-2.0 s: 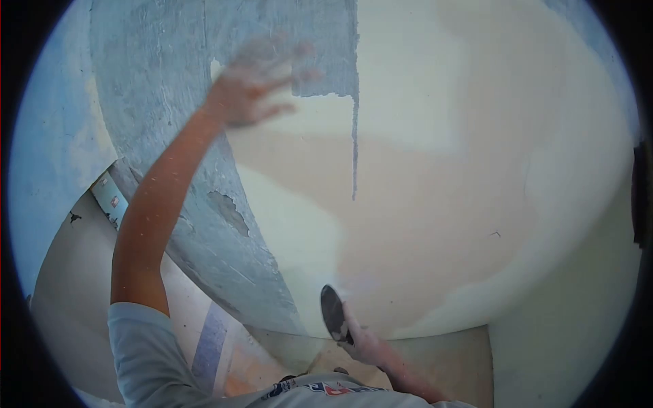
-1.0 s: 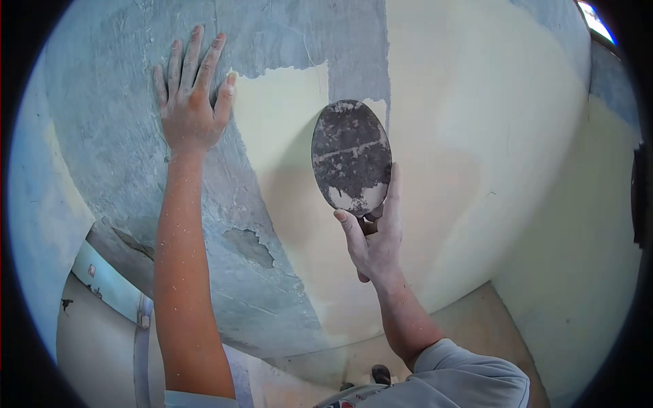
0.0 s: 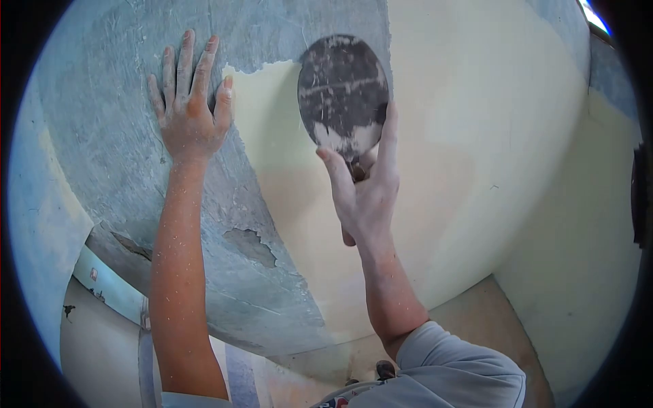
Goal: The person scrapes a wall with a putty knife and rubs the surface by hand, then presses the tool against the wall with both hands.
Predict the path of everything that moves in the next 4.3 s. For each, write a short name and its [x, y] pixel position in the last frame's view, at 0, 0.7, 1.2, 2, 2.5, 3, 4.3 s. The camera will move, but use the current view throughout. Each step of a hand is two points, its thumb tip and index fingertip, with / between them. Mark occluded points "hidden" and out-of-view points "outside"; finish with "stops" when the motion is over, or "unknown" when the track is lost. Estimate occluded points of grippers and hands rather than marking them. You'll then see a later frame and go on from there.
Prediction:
dark oval trowel with wooden handle: [343, 96] [344, 160] [342, 159] [345, 159] [341, 161] [340, 100] [339, 147]
right hand: [328, 159]/[393, 117] [327, 210]/[395, 169] [326, 209]/[389, 169] [331, 210]/[390, 168] [327, 212]/[389, 172] [325, 155]/[393, 112] [322, 198]/[386, 155]

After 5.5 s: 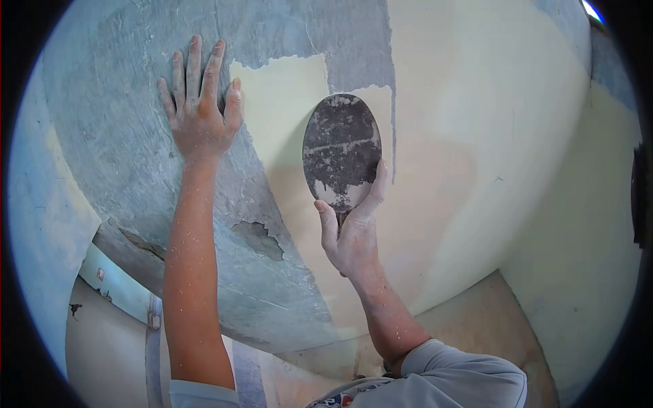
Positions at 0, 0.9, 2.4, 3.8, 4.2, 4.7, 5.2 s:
dark oval trowel with wooden handle: [342, 153] [344, 151] [343, 141] [339, 142] [338, 128] [338, 111] [347, 105]
right hand: [326, 205]/[383, 163] [331, 201]/[392, 159] [333, 188]/[387, 141] [329, 187]/[389, 144] [328, 176]/[387, 129] [333, 167]/[398, 115] [344, 160]/[411, 104]

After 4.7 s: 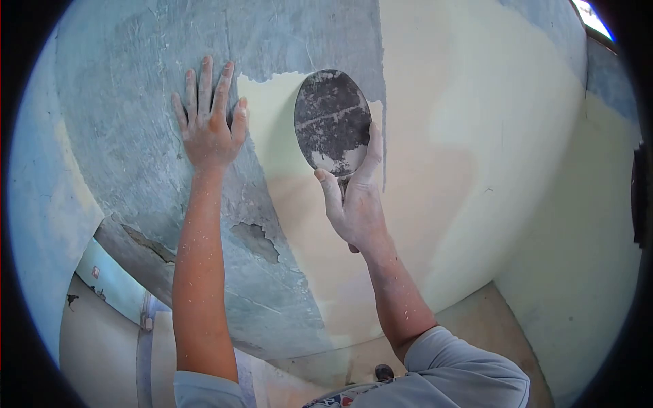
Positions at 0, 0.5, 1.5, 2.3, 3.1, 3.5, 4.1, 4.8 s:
dark oval trowel with wooden handle: [333, 122] [341, 118] [330, 172] [324, 155] [325, 159] [326, 126] [328, 161] [322, 162]
left hand: [240, 103]/[232, 65] [259, 157]/[240, 120] [334, 235]/[348, 239] [343, 212]/[328, 193] [349, 216]/[342, 191] [353, 188]/[345, 169] [342, 199]/[334, 183] [321, 173]/[287, 148]
right hand: [327, 173]/[386, 127] [337, 166]/[397, 117] [312, 230]/[331, 157] [297, 183]/[307, 134] [314, 192]/[309, 137] [312, 160]/[308, 103] [307, 179]/[316, 138] [327, 154]/[335, 128]

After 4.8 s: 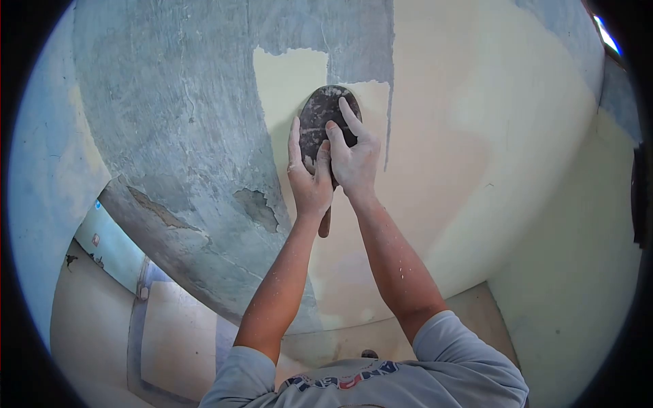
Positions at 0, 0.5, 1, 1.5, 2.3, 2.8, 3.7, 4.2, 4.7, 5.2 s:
dark oval trowel with wooden handle: [328, 133] [330, 94] [331, 129] [330, 132] [329, 133] [328, 133] [326, 130] [325, 131] [324, 90] [323, 131]
left hand: [325, 142]/[295, 117] [326, 107]/[301, 82] [326, 141]/[303, 114] [325, 142]/[301, 118] [323, 143]/[300, 118] [322, 143]/[301, 120] [321, 139]/[297, 114] [319, 141]/[296, 116] [318, 101]/[297, 80] [317, 142]/[294, 116]
right hand: [333, 126]/[342, 103] [339, 86]/[347, 65] [339, 120]/[351, 95] [338, 123]/[349, 99] [338, 122]/[352, 96] [337, 124]/[351, 99] [335, 120]/[349, 94] [333, 122]/[348, 97] [335, 81]/[347, 58] [331, 122]/[347, 97]

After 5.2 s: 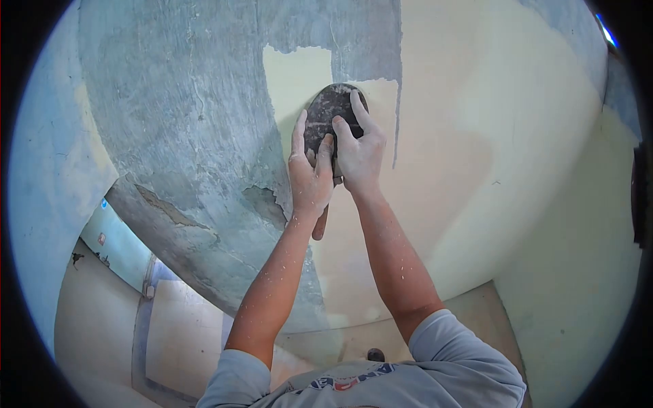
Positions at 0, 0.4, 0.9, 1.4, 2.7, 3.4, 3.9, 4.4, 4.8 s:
dark oval trowel with wooden handle: [333, 129] [333, 131] [332, 77] [332, 130] [330, 128] [325, 105] [324, 121] [323, 129] [323, 111]
left hand: [327, 139]/[303, 113] [327, 141]/[303, 114] [326, 88]/[304, 67] [326, 140]/[301, 113] [324, 138]/[300, 112] [319, 116]/[297, 89] [318, 132]/[296, 103] [317, 140]/[296, 113] [316, 121]/[297, 94]
right hand: [341, 119]/[356, 95] [341, 120]/[355, 96] [340, 65]/[352, 45] [340, 120]/[353, 94] [335, 117]/[349, 92] [334, 93]/[348, 70] [332, 110]/[346, 85] [331, 120]/[345, 96] [332, 99]/[346, 75]

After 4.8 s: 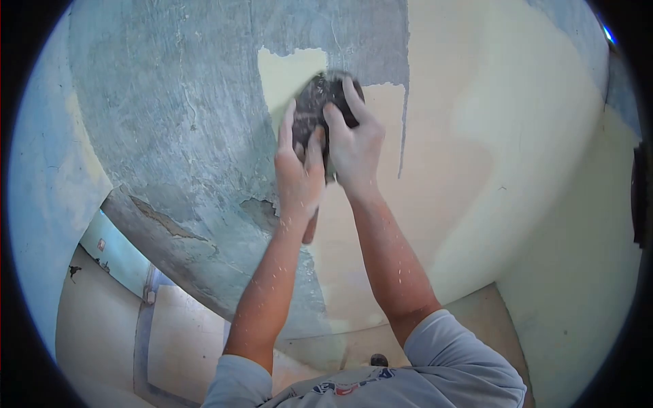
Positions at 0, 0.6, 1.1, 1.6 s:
dark oval trowel with wooden handle: [324, 120] [329, 141] [326, 111] [333, 111]
left hand: [317, 132]/[295, 102] [324, 150]/[296, 119] [321, 124]/[296, 95] [328, 123]/[302, 95]
right hand: [334, 107]/[350, 80] [335, 123]/[346, 96] [336, 94]/[347, 71] [342, 94]/[349, 72]

